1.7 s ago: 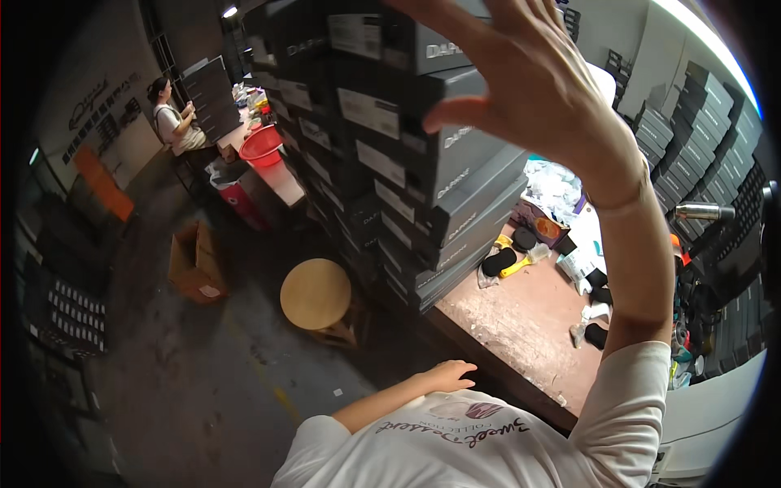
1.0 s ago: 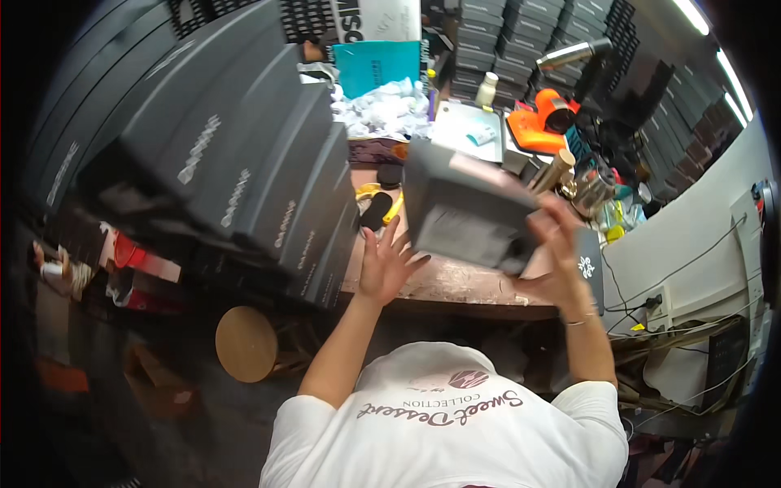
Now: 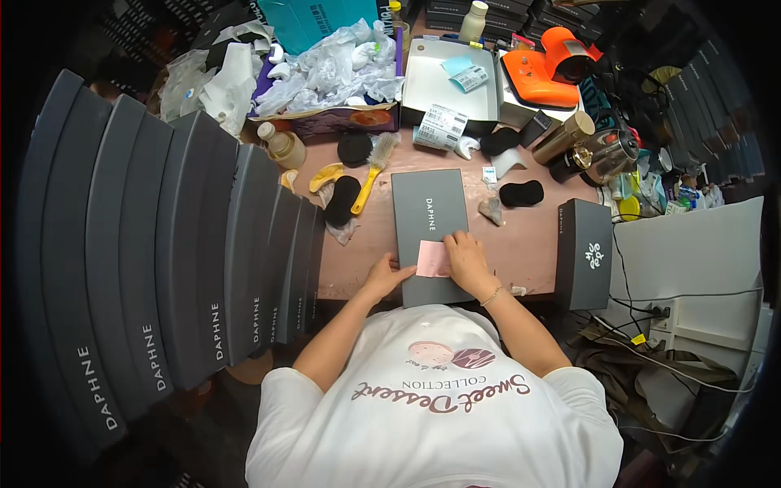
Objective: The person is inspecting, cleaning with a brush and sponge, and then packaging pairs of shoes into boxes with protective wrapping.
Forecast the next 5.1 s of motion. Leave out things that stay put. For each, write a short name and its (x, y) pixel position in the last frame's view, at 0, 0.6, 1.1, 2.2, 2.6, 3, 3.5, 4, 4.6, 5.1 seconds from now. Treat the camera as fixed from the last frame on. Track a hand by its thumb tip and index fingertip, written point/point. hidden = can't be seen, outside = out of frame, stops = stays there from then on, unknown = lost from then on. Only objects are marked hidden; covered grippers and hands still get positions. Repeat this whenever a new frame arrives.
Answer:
gray shoebox base: (433, 242) (430, 230) (435, 238) (451, 225) (451, 215) stops
gray DAPHNE shoebox lid: (432, 234) (430, 224) (435, 232) (448, 216) (370, 240) (369, 218) stops
pink paper note: (432, 259) (509, 315) hidden hidden hidden hidden hidden hidden hidden hidden
cream high-heeled shoe: hidden hidden hidden hidden (464, 227) (468, 234) (377, 250) (407, 239) (409, 240) (368, 239)
crumpled white tissue wad: hidden hidden hidden hidden (450, 209) (450, 209) (449, 207) (410, 222) (406, 216) hidden
left hand: (414, 269)/(400, 258) (414, 258)/(402, 241) (379, 233)/(381, 236) (404, 246)/(392, 233) (358, 274)/(344, 252) (437, 251)/(433, 246) (374, 247)/(391, 244) (396, 227)/(408, 226) (411, 239)/(411, 229) (364, 240)/(358, 229)
right hand: (444, 271)/(447, 242) (523, 300)/(535, 280) (468, 257)/(470, 264) (479, 232)/(473, 238) (451, 268)/(454, 254) (476, 248)/(483, 251) (455, 216)/(453, 205) (416, 236)/(420, 221) (414, 232)/(420, 219) (396, 221)/(390, 185)

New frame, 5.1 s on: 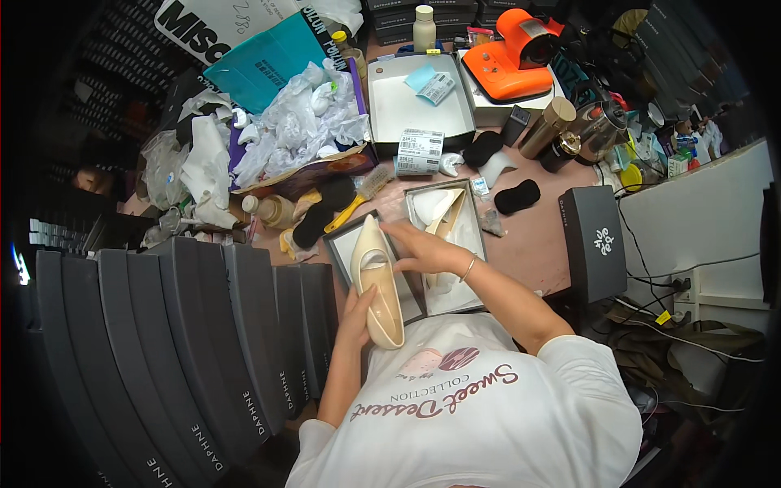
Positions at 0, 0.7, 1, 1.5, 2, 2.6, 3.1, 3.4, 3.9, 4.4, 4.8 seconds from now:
cream high-heeled shoe: (377, 281) (354, 271) stops
cream high-heeled shoe: (442, 232) (409, 251) (410, 253) (419, 260) (420, 264) (398, 267) (409, 263) (418, 268) (408, 290) (412, 276) (412, 278)
white toe insert: (431, 205) (443, 253) (447, 271) (437, 254) (415, 248) (389, 253) (402, 248) (411, 251) (407, 251) (404, 251) (401, 250)
translucent toe insert: hidden hidden hidden hidden hidden (445, 256) (446, 229) (428, 236) (401, 220) hidden hidden
left hand: (372, 287)/(365, 274) (346, 260)/(381, 223) (400, 261)/(417, 247) (392, 257)/(427, 252) (405, 261)/(429, 259) (378, 266)/(409, 267) (393, 256)/(421, 257) (411, 265)/(425, 262) (415, 250)/(422, 250) (397, 252)/(421, 250) (393, 262)/(418, 261)
right hand: (398, 264)/(383, 230) (446, 237)/(440, 227) (444, 261)/(443, 262) (437, 240)/(440, 233) (422, 270)/(416, 256) (446, 272)/(455, 260) (444, 230)/(449, 218) (429, 235)/(431, 223) (398, 220)/(402, 209) (404, 238)/(394, 210) (411, 248)/(397, 209)

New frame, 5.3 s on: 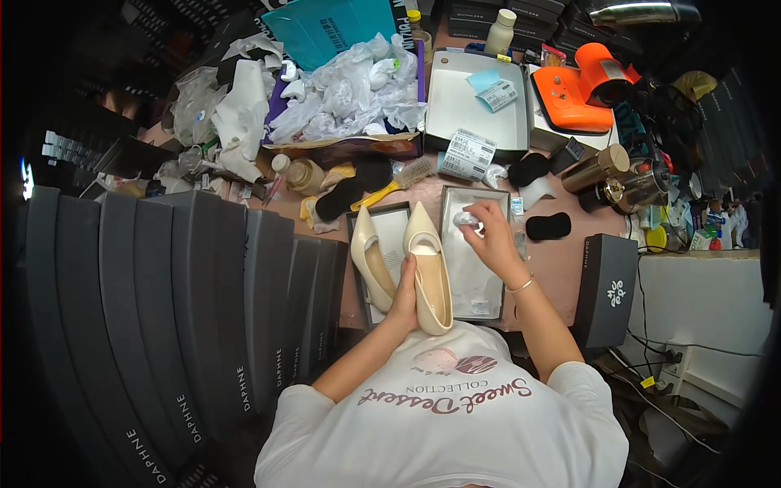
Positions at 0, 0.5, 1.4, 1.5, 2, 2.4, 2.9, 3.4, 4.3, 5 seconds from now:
cream high-heeled shoe: (371, 259) (371, 259) (385, 260) (385, 263) (424, 300) (417, 306) (407, 312) (402, 308) (383, 311) (368, 292)
cream high-heeled shoe: (427, 268) (445, 274) (472, 259) (492, 253) (476, 293) (469, 236) stops
crumpled white tissue wad: (465, 220) (443, 251) (469, 240) (490, 228) (480, 231) (471, 233) (471, 233) hidden hidden hidden
stained yellow sponge cloth: (338, 174) (338, 174) (338, 174) (338, 174) (338, 174) (338, 174) (338, 174) (338, 174) (363, 183) (281, 153)
left hand: (413, 256)/(432, 258) (444, 283)/(443, 260) (373, 274)/(377, 266) (388, 275)/(395, 274) (432, 327)/(442, 331) (416, 327)/(423, 330) (409, 266)/(437, 273) (404, 263)/(430, 267) (376, 279)/(399, 271) (353, 259)/(382, 248)
right hand: (462, 237)/(464, 218) (443, 258)/(457, 229) (485, 267)/(490, 246) (493, 269)/(489, 254) (466, 316)/(450, 326) (448, 266)/(444, 244) (511, 244)/(516, 233) (502, 189)/(507, 177) (365, 166)/(349, 170) (285, 164)/(280, 150)

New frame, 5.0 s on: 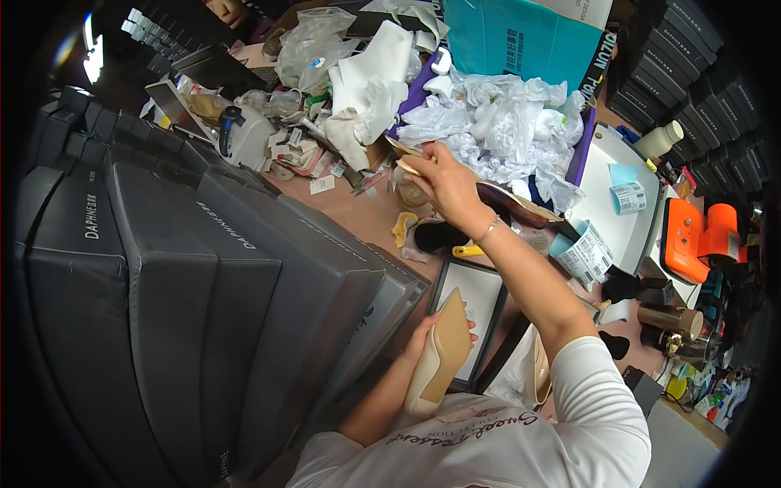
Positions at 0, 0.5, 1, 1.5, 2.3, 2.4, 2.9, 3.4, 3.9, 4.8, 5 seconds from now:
cream high-heeled shoe: (439, 354) (434, 357) (435, 363) (441, 363) (444, 350) (446, 352) (449, 355) (456, 357) (441, 356) (434, 370) (436, 374)
stained yellow sponge cloth: (409, 165) (461, 209) (478, 218) stops
stained yellow sponge cloth: (404, 227) (404, 227) (394, 225) (455, 224) (484, 301) (491, 309) (482, 311) (493, 329) (436, 189) (475, 170) (511, 193)
clear plastic bottle with white cap: (411, 185) (411, 185) (411, 185) (411, 185) (411, 185) (411, 185) (411, 185) (411, 185) (411, 185) (437, 184) (472, 183)
left hand: (435, 312)/(464, 306) (420, 317)/(452, 311) (426, 322)/(457, 318) (434, 322)/(465, 319) (421, 312)/(462, 305) (429, 313)/(462, 303) (435, 323)/(463, 307) (463, 331)/(476, 314) (441, 325)/(459, 314) (434, 338)/(462, 337) (440, 338)/(468, 337)
right hand: (409, 180)/(409, 161) (441, 206)/(444, 202) (399, 231)/(396, 217) (459, 218)/(451, 210) (498, 302)/(493, 294) (504, 310)/(498, 302) (487, 326)/(491, 318) (483, 334)/(478, 327) (444, 196)/(435, 182) (455, 182)/(466, 148) (512, 185)/(519, 172)

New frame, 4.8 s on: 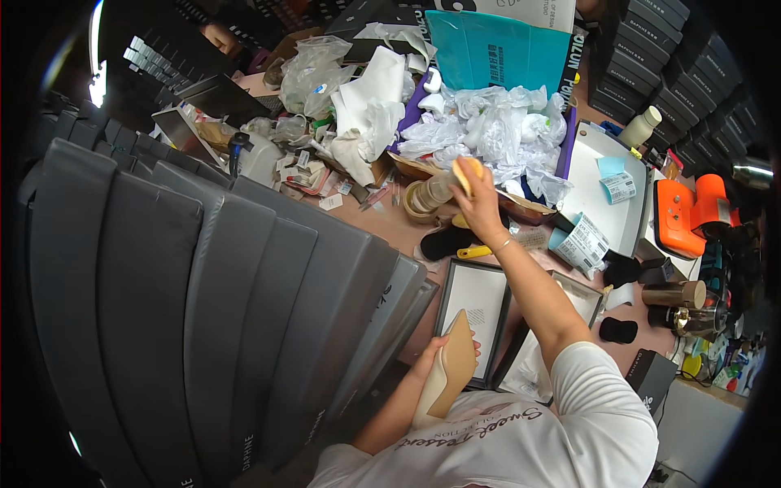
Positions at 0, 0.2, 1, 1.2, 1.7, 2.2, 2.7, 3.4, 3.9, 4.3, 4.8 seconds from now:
cream high-heeled shoe: (448, 367) (451, 371) (446, 368) (454, 369) (471, 369) (479, 394) (472, 386) (478, 389) (476, 380) (475, 378) (465, 368)
stained yellow sponge cloth: (467, 174) (502, 193) (429, 185) (440, 184) (516, 356) (510, 364) hidden hidden hidden hidden hidden
clear plastic bottle with white cap: (434, 192) (466, 188) (433, 205) (442, 204) (445, 197) stops
left hand: (445, 335)/(472, 334) (450, 333)/(477, 333) (443, 332)/(470, 333) (457, 332)/(480, 332) (472, 318)/(501, 325) (491, 344)/(514, 360) (478, 337)/(504, 344) (488, 332)/(512, 348) (477, 324)/(508, 339) (484, 326)/(511, 341) (468, 314)/(492, 327)
right hand: (450, 188)/(457, 156) (502, 185)/(508, 174) (436, 196)/(419, 176) (443, 195)/(434, 174) (514, 367)/(518, 361) (498, 380)/(503, 380) (490, 384)/(498, 383) (505, 352)/(508, 351) (492, 384)/(499, 385) (478, 401)/(480, 399) (489, 359)/(497, 354)

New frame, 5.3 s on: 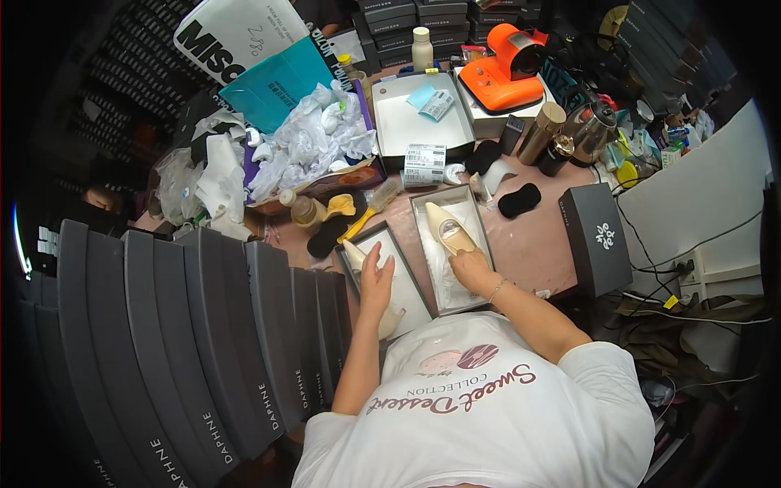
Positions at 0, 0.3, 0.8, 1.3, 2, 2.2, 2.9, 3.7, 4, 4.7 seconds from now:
cream high-heeled shoe: (372, 287) (361, 274) stops
cream high-heeled shoe: (451, 238) (452, 226) (392, 300) (404, 320) (403, 315) (409, 317) (398, 315) (403, 313) (398, 316) (422, 312)
stained yellow sponge cloth: (455, 253) (479, 232) (448, 270) (402, 301) (414, 281) (424, 262) (411, 279) (396, 299) (412, 293) (443, 279)
left hand: (390, 258)/(378, 243) (376, 251)/(396, 246) (371, 246)/(403, 239) (387, 265)/(413, 260) (392, 266)/(416, 261) (398, 267)/(425, 261) (381, 267)/(412, 261) (389, 265)/(420, 258) (384, 264)/(418, 263) (415, 258)/(450, 262)
right hand: (454, 266)/(456, 263) (475, 227)/(472, 233) (451, 271)/(450, 263) (404, 301)/(414, 299) (414, 307)/(424, 305) (424, 299)/(436, 298) (391, 323)/(396, 318) (408, 330)/(412, 324) (391, 283)/(397, 278) (445, 292)/(455, 288)

